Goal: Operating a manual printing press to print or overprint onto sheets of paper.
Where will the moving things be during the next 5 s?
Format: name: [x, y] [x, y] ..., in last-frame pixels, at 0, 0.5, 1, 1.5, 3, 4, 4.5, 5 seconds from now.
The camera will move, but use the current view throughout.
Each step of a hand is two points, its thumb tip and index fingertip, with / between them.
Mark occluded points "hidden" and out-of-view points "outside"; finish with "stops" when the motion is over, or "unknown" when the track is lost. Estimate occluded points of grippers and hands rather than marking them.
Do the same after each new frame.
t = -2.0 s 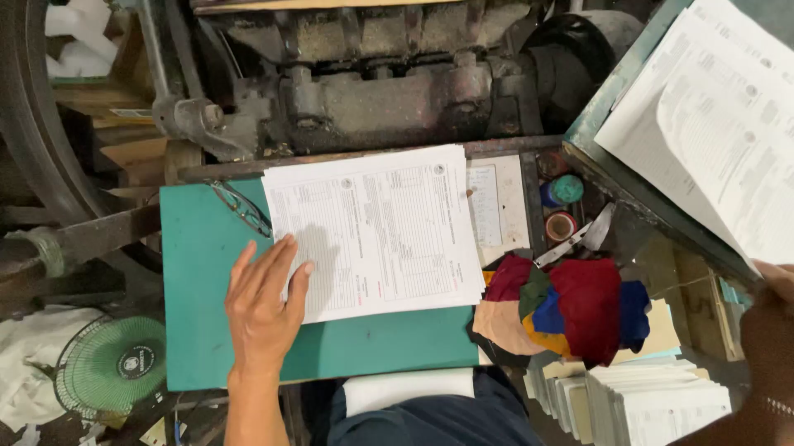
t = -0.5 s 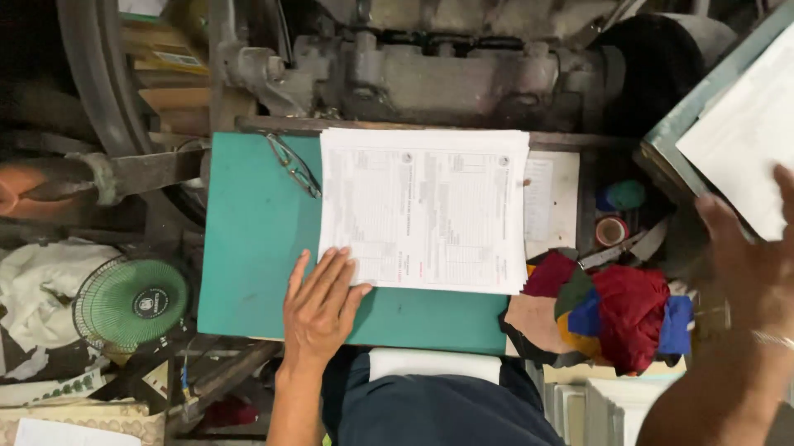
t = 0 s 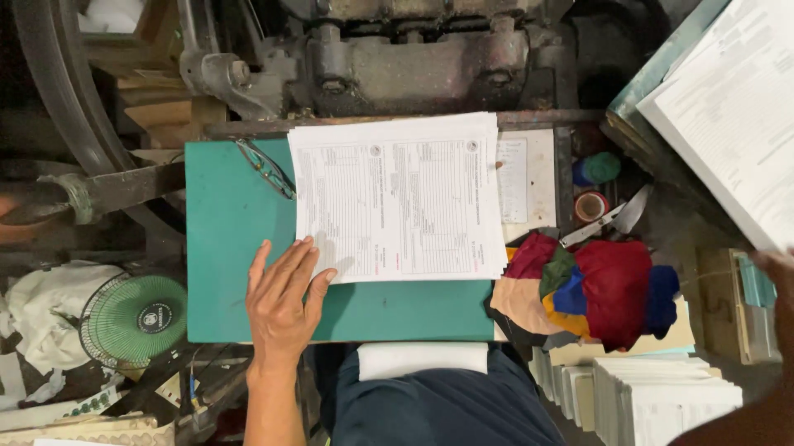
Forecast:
printed paper form: hidden [416, 15] [374, 168] [376, 236] [394, 236] hidden hidden hidden
printed paper form: [732, 124] [694, 148] [411, 41] outside [400, 109] [395, 202] [404, 204] [404, 204]
printed paper form: hidden hidden hidden [744, 175] [459, 57] hidden hidden [400, 12]
printed paper form: hidden hidden hidden hidden hidden hidden [741, 138] [668, 100]
left hand: [330, 266]/[314, 248] [409, 119]/[387, 76] [296, 238]/[305, 213] [323, 306]/[302, 289] [342, 142]/[342, 119] [348, 277]/[332, 262] [352, 246]/[339, 231] [383, 86]/[351, 38]
right hand: [767, 272]/[754, 284] [720, 251]/[728, 232] [496, 72]/[478, 68] [554, 188]/[563, 155] [564, 117]/[541, 110] unknown

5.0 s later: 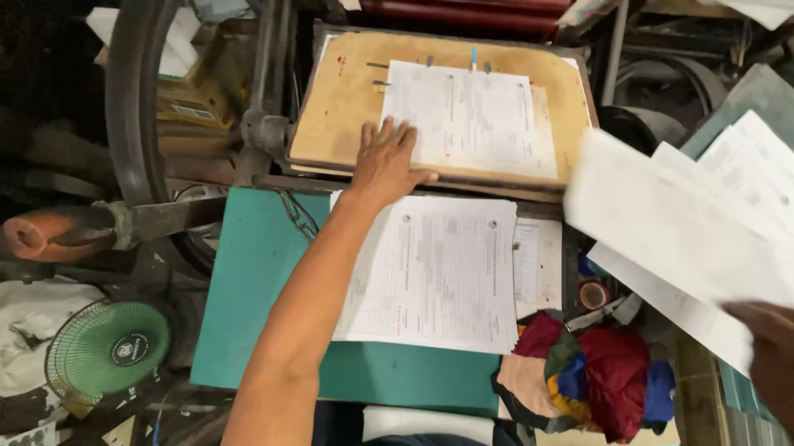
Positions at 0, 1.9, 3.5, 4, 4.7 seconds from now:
printed paper form: [462, 119] [430, 294] hidden hidden hidden
printed paper form: [682, 229] [391, 301] stops
printed paper form: hidden [648, 241] hidden [355, 149] [355, 149]
left hand: [432, 169]/[413, 128] [422, 213]/[445, 185] [218, 81]/[218, 80] [250, 347]/[226, 337] [280, 360]/[257, 354]
right hand: [709, 281]/[690, 269] [670, 331]/[677, 299] [568, 312]/[570, 293] [412, 56]/[415, 46] [377, 23]/outside

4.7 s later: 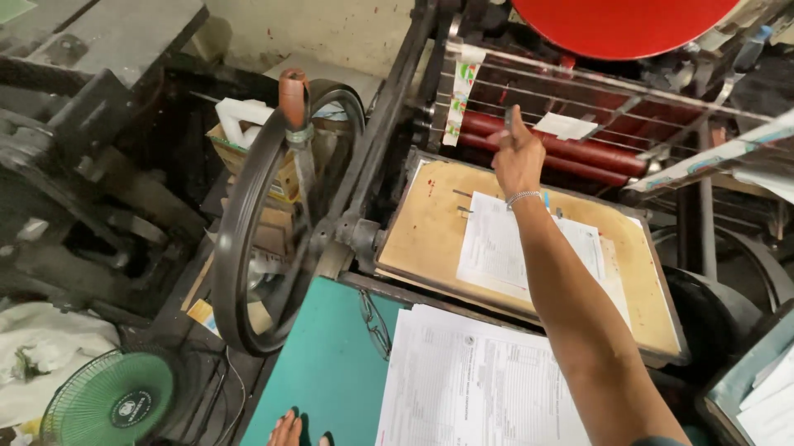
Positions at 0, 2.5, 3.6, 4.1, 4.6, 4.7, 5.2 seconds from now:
wire frisket frame with taped strips: [583, 124] [583, 124] [583, 124] [583, 124] [583, 124] [583, 124] [568, 189]
right hand: [507, 138]/[515, 104] [548, 291]/[561, 295] [486, 159]/[505, 169] [497, 119]/[510, 136] [506, 321]/[527, 322] [532, 374]/[538, 357] [603, 417]/[607, 408]

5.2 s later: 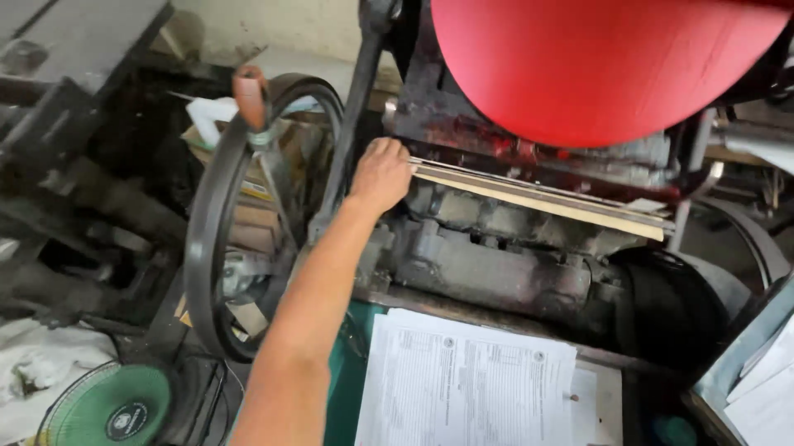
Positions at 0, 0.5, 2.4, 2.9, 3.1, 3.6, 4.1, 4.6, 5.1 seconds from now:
multicolored patchwork rag: hidden outside outside outside outside outside outside outside [549, 432]
wire frisket frame with taped strips: [540, 186] [549, 193] [508, 218] [503, 219] [520, 210] [531, 188] [504, 184] stops
left hand: [408, 164]/[402, 150] [395, 192]/[387, 158] [410, 235]/[390, 227] [398, 276]/[386, 266] [405, 274]/[392, 262] [436, 211]/[429, 181] outside outside outside
right hand: [588, 422]/[592, 411] [527, 332]/[546, 293] unknown

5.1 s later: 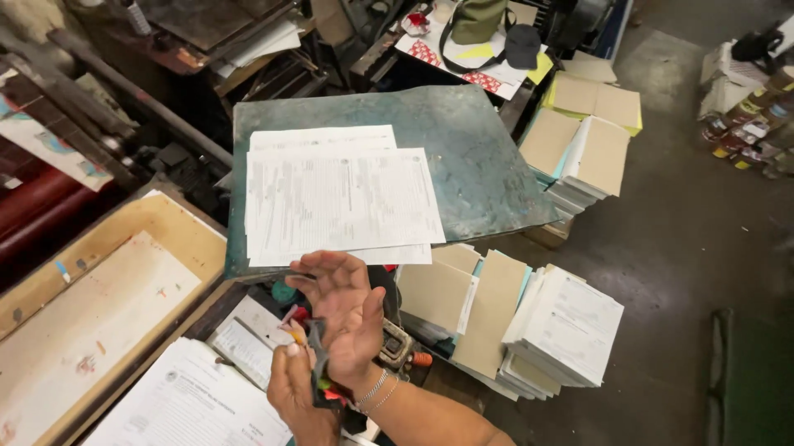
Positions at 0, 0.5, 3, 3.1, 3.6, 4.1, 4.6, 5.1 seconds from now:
multicolored patchwork rag: [316, 365] [373, 344] [381, 365] stops
printed paper form: [347, 201] [347, 201] [396, 216] [380, 225] [199, 295] [132, 311] hidden hidden
printed paper form: hidden hidden hidden hidden hidden hidden [329, 225] [363, 207]
left hand: [292, 353]/[312, 352] [407, 388]/[389, 390] outside outside outside unknown
right hand: [387, 292]/[327, 258] [358, 331]/[357, 317] [455, 242]/[451, 246] [434, 254]/[427, 257] [272, 292]/[259, 293] [172, 284]/[161, 283] [405, 280]/[413, 239] [455, 262]/[446, 242]

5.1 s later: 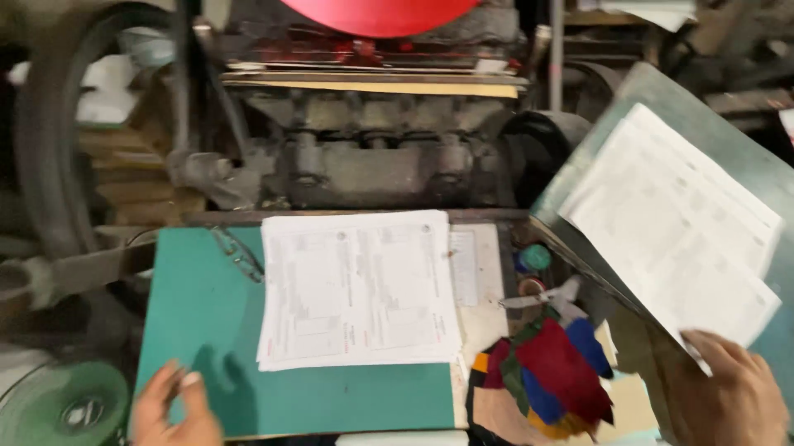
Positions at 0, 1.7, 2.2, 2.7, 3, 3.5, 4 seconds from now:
printed paper form: [670, 242] hidden hidden [391, 117] [374, 136] [344, 292] [363, 312]
printed paper form: hidden hidden hidden hidden [493, 159] [401, 148] hidden
left hand: [188, 375]/[170, 368] [351, 352]/[347, 325] [332, 326]/[314, 305] [389, 234]/[377, 208] [396, 195]/[382, 169] [310, 371]/[317, 345] [349, 382]/[330, 363]
right hand: [675, 357]/[687, 334] [520, 243]/[522, 225] unknown

